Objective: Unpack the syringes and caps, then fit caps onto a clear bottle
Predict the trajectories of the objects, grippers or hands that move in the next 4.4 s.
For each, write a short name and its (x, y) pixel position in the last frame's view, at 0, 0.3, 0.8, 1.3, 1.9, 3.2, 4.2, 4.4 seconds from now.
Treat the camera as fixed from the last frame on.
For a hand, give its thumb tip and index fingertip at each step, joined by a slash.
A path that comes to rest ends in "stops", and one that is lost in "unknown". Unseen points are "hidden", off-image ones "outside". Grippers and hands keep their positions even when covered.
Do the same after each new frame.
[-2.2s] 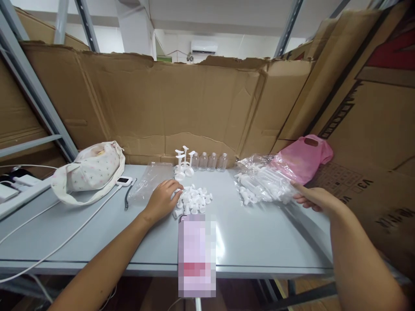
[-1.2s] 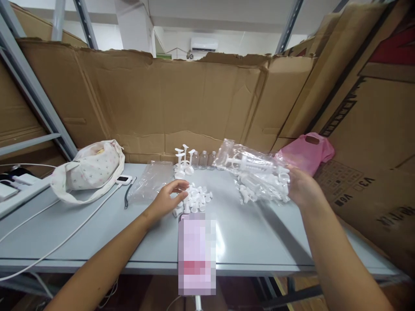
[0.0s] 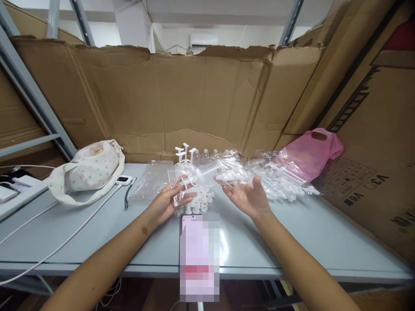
clear plastic bag: (209, 175) (210, 185) (208, 189) (207, 189) (217, 181) (239, 173) (228, 175) (227, 174)
clear syringe with white plunger: (204, 174) (207, 183) (208, 192) (205, 190) (206, 186) (152, 169) (154, 180) (154, 180)
small white nozzle cap: hidden hidden hidden hidden hidden (242, 170) (245, 180) (243, 180)
left hand: (184, 186)/(186, 177) (195, 195)/(197, 183) (189, 197)/(191, 188) (180, 188)/(180, 190) (193, 196)/(198, 190) (143, 179)/(141, 175) (191, 179)/(192, 178) (193, 181)/(193, 182)
right hand: (254, 175)/(231, 175) (225, 183)/(220, 185) (225, 184)/(224, 185) (231, 178)/(232, 182) (234, 178)/(235, 180) (239, 175)/(237, 166) (231, 180)/(229, 169) (229, 179)/(227, 167)

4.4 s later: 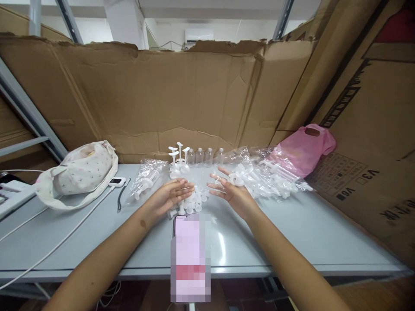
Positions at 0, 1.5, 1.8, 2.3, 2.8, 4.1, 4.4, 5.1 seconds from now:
clear plastic bag: (219, 174) (211, 159) (216, 159) (222, 156) (241, 150) (232, 158) (206, 186) (217, 251)
small white nozzle cap: (235, 179) (216, 164) (214, 172) (211, 189) (208, 206) hidden hidden hidden
left hand: (186, 181)/(185, 182) (181, 185)/(183, 179) (180, 185)/(183, 176) (181, 185)/(185, 177) (181, 183)/(185, 179) (182, 182)/(185, 179) (168, 172)/(176, 173) (184, 184)/(182, 189)
right hand: (221, 178)/(219, 167) (219, 168)/(222, 151) (223, 166)/(228, 153) (231, 164)/(235, 151) (246, 163)/(252, 150) (236, 169)/(235, 158) (214, 183)/(205, 176) (198, 200)/(192, 198)

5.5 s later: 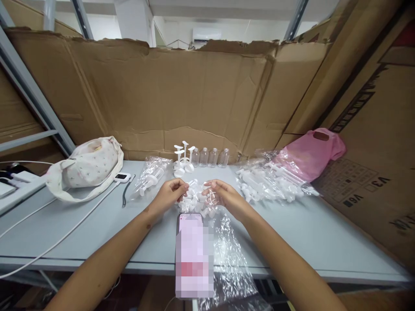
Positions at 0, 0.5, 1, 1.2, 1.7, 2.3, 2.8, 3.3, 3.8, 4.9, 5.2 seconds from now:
clear plastic bag: (224, 251) (220, 250) (222, 258) (223, 260) (235, 258) (227, 209) (223, 216) (206, 184) (197, 164) (199, 170) (198, 170)
left hand: (190, 185)/(186, 192) (189, 183)/(186, 190) (193, 192)/(194, 193) (196, 197)/(193, 204) (193, 195)/(190, 202) (186, 183)/(185, 188) (203, 199)/(199, 205) (187, 181)/(184, 183) (187, 181)/(184, 177) (192, 186)/(193, 178) (189, 187)/(184, 169)
right hand: (210, 184)/(206, 186) (213, 180)/(215, 186) (204, 191)/(207, 196) (198, 198)/(200, 203) (211, 185)/(213, 192) (243, 164)/(243, 170) (238, 166)/(233, 169) (218, 178)/(218, 182) (210, 188)/(207, 179) (204, 188)/(203, 182) (205, 190)/(204, 188)

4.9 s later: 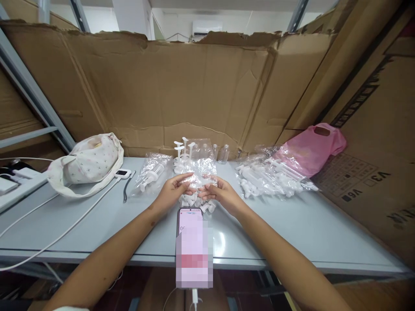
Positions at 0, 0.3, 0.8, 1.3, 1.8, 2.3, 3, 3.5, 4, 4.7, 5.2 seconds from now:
clear plastic bag: (198, 166) (198, 166) (196, 166) (198, 168) (198, 170) (197, 170) (193, 165) (161, 169) (149, 173) stops
clear syringe with white plunger: (152, 175) (152, 175) (152, 175) (152, 175) (152, 175) (152, 175) (157, 172) (127, 148) (131, 147) (178, 168) (207, 171)
left hand: (192, 182)/(193, 173) (189, 183)/(184, 164) unknown
right hand: (204, 184)/(203, 177) (205, 185)/(204, 183) (202, 187)/(198, 179) (199, 187)/(203, 186) (208, 181)/(206, 183) (207, 185)/(204, 171) (211, 189)/(201, 165) (177, 183)/(173, 164) (152, 182)/(157, 168) (194, 174)/(174, 160) (197, 179)/(196, 176)

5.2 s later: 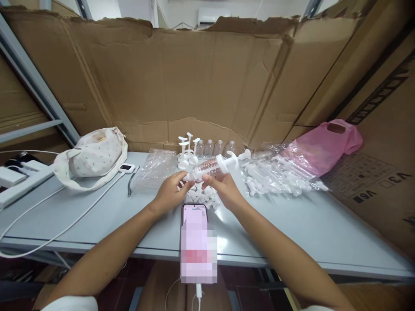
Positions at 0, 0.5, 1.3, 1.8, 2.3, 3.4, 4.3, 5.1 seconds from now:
clear syringe with white plunger: (214, 168) (210, 177) (213, 177) (211, 168) (211, 174) stops
left hand: (193, 181)/(193, 180) (195, 187)/(192, 187) (195, 181)/(189, 194) (189, 176)/(188, 189) (190, 181)/(190, 175) (187, 173)/(187, 191) (188, 180)/(188, 174) (188, 173)/(188, 187)
right hand: (202, 176)/(201, 172) (207, 178)/(205, 180) (208, 182)/(204, 184) (224, 174)/(214, 163) (232, 160)/(226, 170) (235, 167)/(228, 167) (227, 164)/(221, 166) (229, 166)/(224, 164)

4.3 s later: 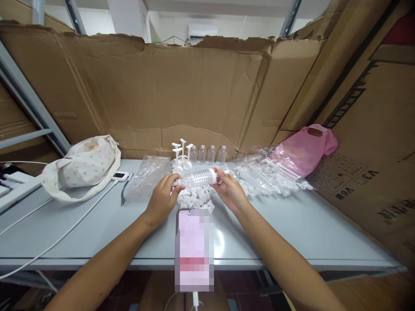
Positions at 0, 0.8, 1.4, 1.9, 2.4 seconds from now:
clear syringe with white plunger: (200, 178) (203, 179) (202, 178) (215, 167) (211, 170)
left hand: (182, 185)/(182, 180) (182, 178)/(182, 193) (178, 180)/(181, 192) (188, 192)/(189, 186) (182, 185)/(184, 184)
right hand: (219, 169)/(214, 171) (220, 171)/(217, 169) (222, 170)/(216, 169) (234, 163)/(231, 161) (229, 166)/(226, 163)

